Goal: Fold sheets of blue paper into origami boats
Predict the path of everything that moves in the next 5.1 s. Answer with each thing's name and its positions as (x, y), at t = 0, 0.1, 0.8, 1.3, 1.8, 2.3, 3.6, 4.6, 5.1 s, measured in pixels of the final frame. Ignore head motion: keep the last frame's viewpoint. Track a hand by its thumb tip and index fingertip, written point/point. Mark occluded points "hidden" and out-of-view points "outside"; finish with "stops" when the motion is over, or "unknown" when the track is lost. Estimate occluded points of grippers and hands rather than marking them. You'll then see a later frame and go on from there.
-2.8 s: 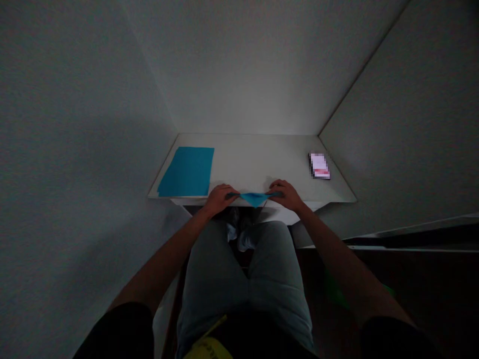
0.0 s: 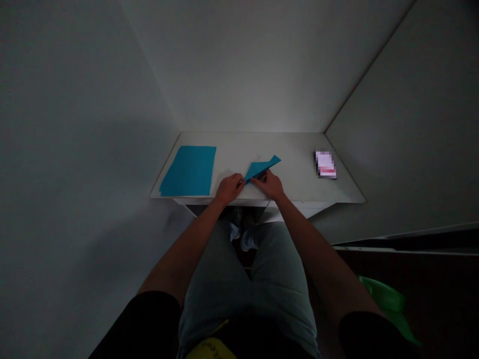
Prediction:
blue origami paper boat: (260, 169) (260, 167) (248, 178) (254, 183) (254, 182) (253, 182) (252, 179) (262, 183) (268, 174)
left hand: (243, 183)/(244, 183) (244, 183)/(244, 183) (237, 180)/(237, 167) (244, 181)/(244, 182) (243, 182)/(247, 171) (242, 182)/(246, 172) (249, 177)/(247, 176) (251, 185)/(252, 182) (259, 182)/(260, 179)
right hand: (251, 179)/(259, 175) (252, 176)/(258, 173) (260, 181)/(252, 173) (266, 182)/(265, 183) (266, 181)/(260, 172) (267, 181)/(262, 177) (267, 175)/(265, 173) (274, 176)/(270, 177) (266, 176)/(268, 180)

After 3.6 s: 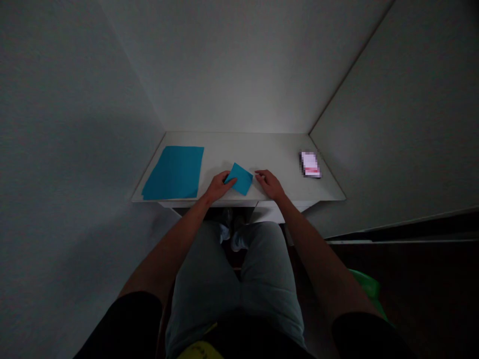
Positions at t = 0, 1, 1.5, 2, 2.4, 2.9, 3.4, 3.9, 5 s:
blue origami paper boat: (240, 179) (250, 183) (256, 174) (258, 174) (253, 175) (258, 176) (256, 177) (252, 176) (253, 174)
left hand: (237, 177)/(235, 177) (240, 185)/(241, 182) (247, 183)/(248, 179) (254, 186)/(251, 182) (254, 186)/(251, 177) (253, 185)/(254, 177) (250, 183)/(252, 177) (242, 180)/(249, 174) (245, 172)/(246, 176)

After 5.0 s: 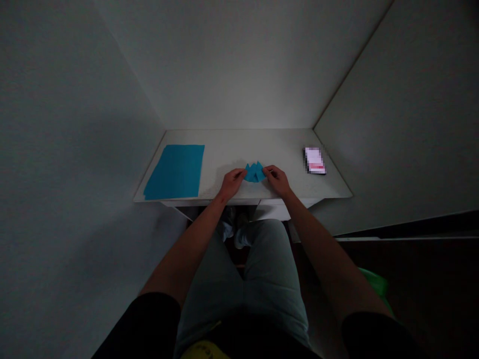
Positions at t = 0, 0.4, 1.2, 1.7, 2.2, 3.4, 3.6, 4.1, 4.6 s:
blue origami paper boat: (254, 173) (253, 166) (253, 173) (247, 170) (246, 170) (298, 136) stops
left hand: (246, 170)/(247, 174) (235, 163)/(233, 170) (240, 163)/(239, 175) (226, 159)/(230, 168) (223, 159)/(226, 163) (242, 166)/(241, 168) (244, 166)/(242, 168) (190, 201)/(188, 191) (182, 193)/(185, 194)
right hand: (263, 169)/(262, 173) (270, 165)/(271, 168) (268, 164)/(265, 181) (267, 165)/(261, 166) (259, 174)/(260, 175) (269, 152)/(270, 143) (252, 166)/(251, 160) (246, 173)/(246, 170) (247, 172)/(246, 171)

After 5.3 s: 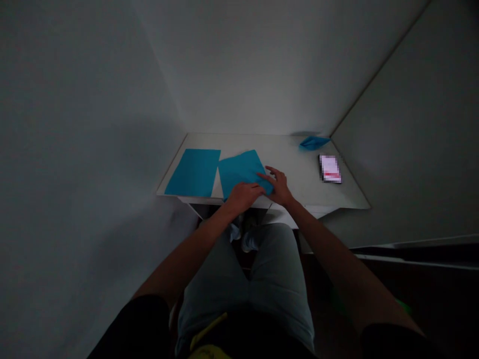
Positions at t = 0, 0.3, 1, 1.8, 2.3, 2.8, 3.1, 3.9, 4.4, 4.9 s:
blue paper sheet: (243, 175) (250, 177) (259, 162) (258, 181) (256, 189) (254, 187) (252, 186) (259, 187) stops
left hand: (260, 193)/(264, 194) (257, 206)/(256, 189) (246, 175)/(245, 174) (243, 173)/(241, 173) (237, 177)/(238, 178) (242, 176)/(240, 171) (239, 178)/(237, 164) (254, 195)/(255, 183) (254, 194)/(256, 188) (252, 195)/(253, 190)
right hand: (261, 190)/(257, 175) (272, 187)/(266, 183) (275, 178)/(277, 176) (276, 177)/(277, 178) (280, 179)/(278, 180) (279, 176)/(276, 173) (271, 183)/(274, 170) (270, 181)/(267, 177) (265, 189)/(261, 183) (261, 192)/(262, 183)

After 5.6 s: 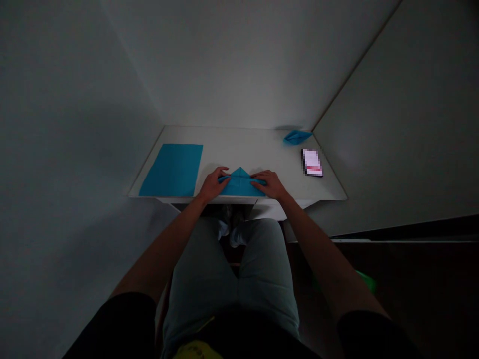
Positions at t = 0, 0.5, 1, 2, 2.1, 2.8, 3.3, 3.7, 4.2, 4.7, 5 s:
blue paper sheet: (241, 183) (241, 183) (242, 182) (239, 167) (240, 169) (247, 179) (247, 175) (247, 175) (247, 176) (240, 174) (240, 174)
left hand: (229, 178)/(229, 169) (233, 182)/(234, 178) (230, 183)/(239, 180) (234, 163)/(233, 164) (236, 164)/(234, 163) (233, 182)/(228, 165) (224, 175)/(221, 163) (223, 178)/(228, 173) (225, 176)/(227, 172) (223, 169)/(215, 164) (223, 171)/(220, 169)
right hand: (250, 183)/(249, 183) (252, 181)/(251, 182) (255, 179)/(251, 178) (258, 171)/(255, 173) (260, 170)/(254, 173) (262, 171)/(266, 172) (264, 169)/(268, 169) (265, 169)/(268, 169) (264, 169)/(268, 170) (260, 172)/(265, 167) (262, 176)/(259, 169)

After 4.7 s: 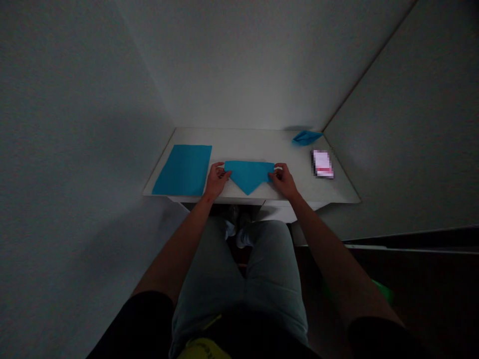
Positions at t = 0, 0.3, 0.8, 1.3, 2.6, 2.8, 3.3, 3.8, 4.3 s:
left hand: (231, 170)/(224, 165) (231, 171)/(229, 170) (225, 164)/(221, 164) (230, 166)/(224, 167) (230, 176)/(232, 171) (233, 171)/(228, 173) (236, 176)/(233, 173) (237, 179)/(232, 175) (237, 176)/(231, 178)
right hand: (268, 173)/(273, 168) (270, 177)/(267, 170) (266, 184)/(259, 174) (263, 179)/(264, 180) (268, 175)/(268, 174) (268, 173)/(271, 176) (268, 174)/(267, 171) stops

